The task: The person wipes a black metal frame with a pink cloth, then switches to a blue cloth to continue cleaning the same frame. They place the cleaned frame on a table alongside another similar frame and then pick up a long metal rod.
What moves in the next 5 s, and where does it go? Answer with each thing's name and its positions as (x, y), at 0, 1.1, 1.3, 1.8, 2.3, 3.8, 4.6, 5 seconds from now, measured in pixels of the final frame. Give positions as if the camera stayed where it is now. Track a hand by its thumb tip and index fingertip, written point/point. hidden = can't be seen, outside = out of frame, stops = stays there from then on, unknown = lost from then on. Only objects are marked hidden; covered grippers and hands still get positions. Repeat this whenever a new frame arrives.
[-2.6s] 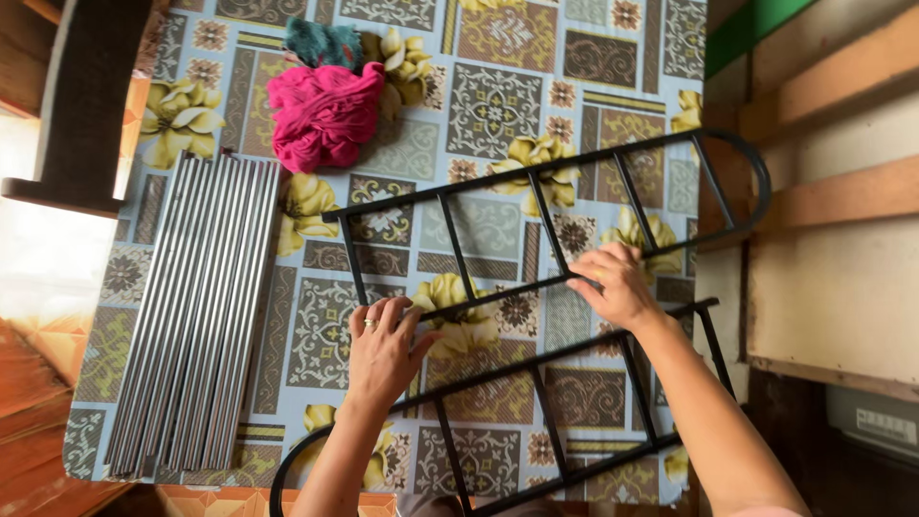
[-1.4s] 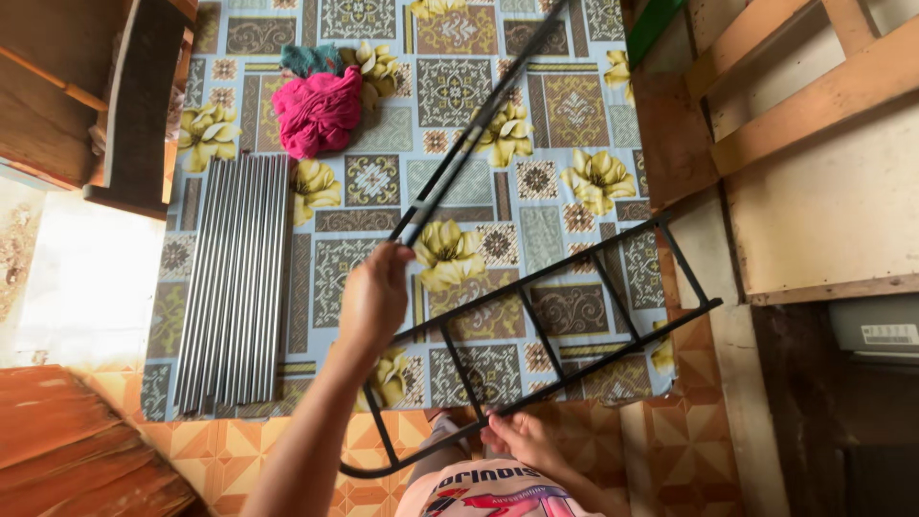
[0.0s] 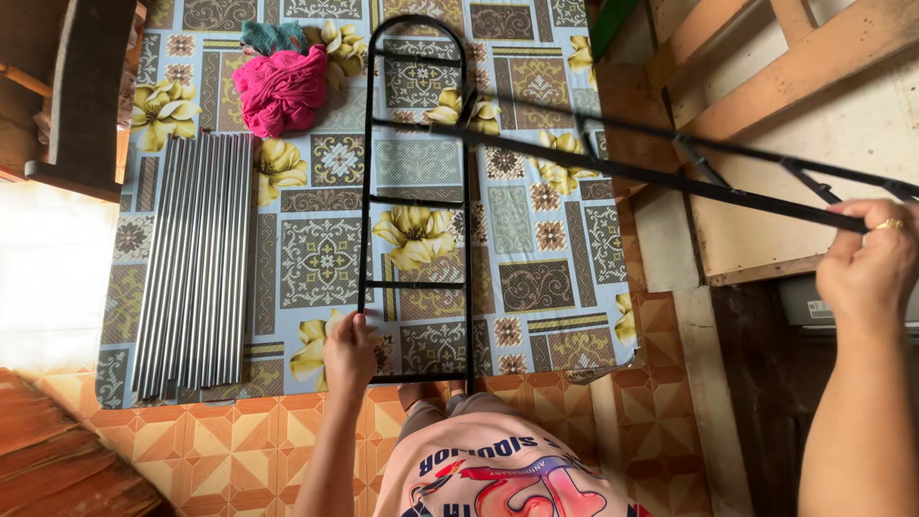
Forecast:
black arched ladder-like frame: (689, 162) (626, 174) (597, 160) (563, 175) (546, 168) stops
long silver metal rod: (247, 258) (247, 258) (247, 258) (247, 258) (247, 258) (258, 236) (451, 168) (539, 236)
left hand: (359, 312)/(358, 306) (518, 282)/(525, 277) (526, 269)/(525, 261) (527, 279)/(510, 259) (354, 318)/(336, 305) (263, 335)/(256, 345) (346, 339)/(337, 326) (394, 386)/(361, 329)
right hand: (852, 230)/(841, 224) (709, 258)/(663, 243) (659, 271)/(656, 258) (618, 258)/(625, 243) (491, 274)/(501, 248) (288, 353)/(287, 338) (363, 288)/(360, 282) (486, 261)/(482, 269)

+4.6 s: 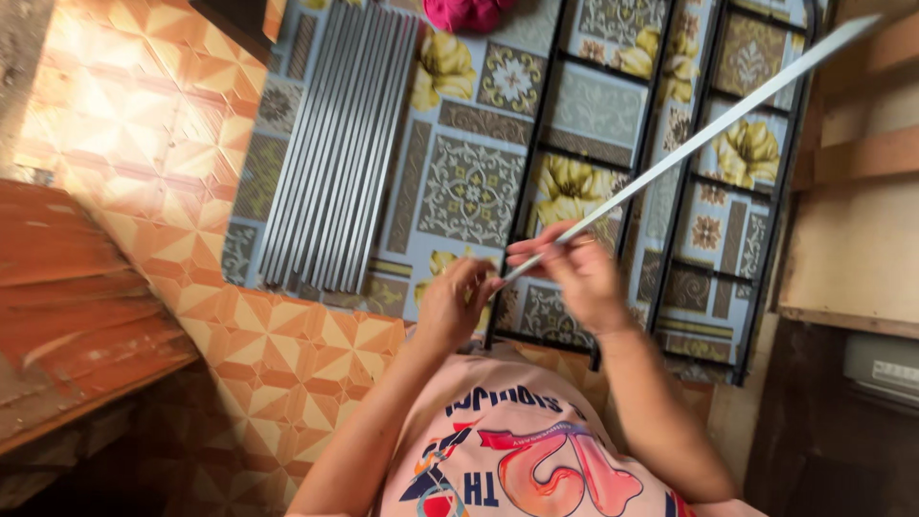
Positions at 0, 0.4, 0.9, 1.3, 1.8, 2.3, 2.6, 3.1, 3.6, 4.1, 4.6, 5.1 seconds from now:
long silver metal rod: (686, 148) (769, 262) (756, 322) (758, 359) (761, 366) (757, 357) (756, 356) (771, 379) (770, 393) (767, 389) (759, 348) (759, 348)
left hand: (497, 283)/(487, 266) (516, 342)/(505, 276) (527, 318)/(523, 288) (542, 305)/(536, 283) (538, 307)/(534, 287) (539, 304)/(535, 284) (549, 307)/(547, 283) (650, 319)/(648, 299) (645, 309)/(633, 305) (629, 325)/(633, 293) (390, 260)/(384, 244) (384, 267)/(381, 264)
right hand: (548, 243)/(544, 234) (713, 270)/(697, 275) (725, 288)/(686, 321) (739, 324)/(688, 342) (712, 322)/(668, 340) (709, 314)/(665, 334) (706, 314)/(664, 335) (687, 314)/(653, 337) (674, 312)/(649, 339) (658, 314)/(636, 332) (653, 380)/(664, 352) (578, 399)/(572, 389)

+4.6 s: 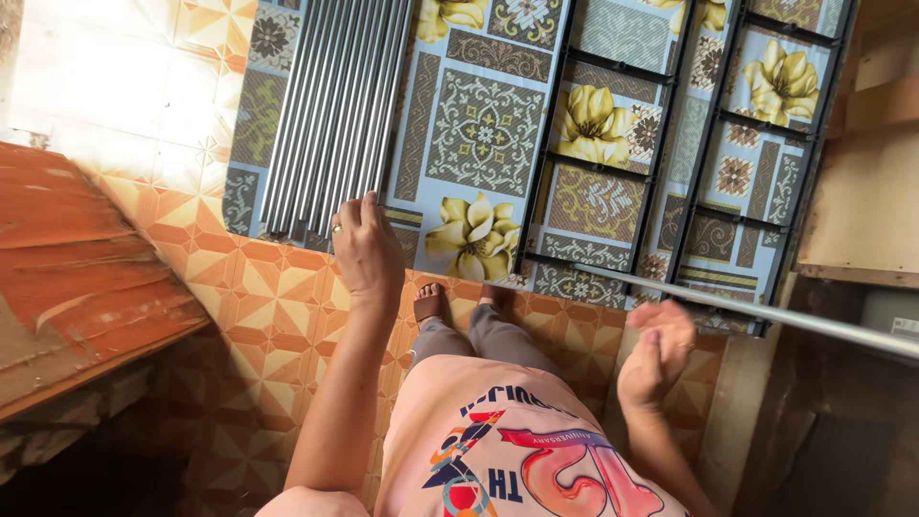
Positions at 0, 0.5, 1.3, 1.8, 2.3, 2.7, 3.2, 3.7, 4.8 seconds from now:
long silver metal rod: (396, 86) (394, 88) (652, 134) (708, 307) (700, 305) (695, 299) (701, 288) (726, 294) (678, 275)
left hand: (379, 209)/(372, 192) (375, 219)/(371, 216) (511, 286)/(514, 265) (495, 258)/(500, 244) (494, 258)/(493, 255) (495, 257)/(495, 254) (513, 248)/(510, 230) (544, 253)/(542, 238) (538, 254)/(542, 239)
right hand: (655, 330)/(667, 303) (577, 354)/(571, 344) (530, 240)/(527, 227) (608, 240)/(588, 281) (612, 238)/(590, 275) (606, 233)/(586, 271) (601, 227)/(587, 268) (587, 221)/(575, 264) (577, 225)/(584, 263)

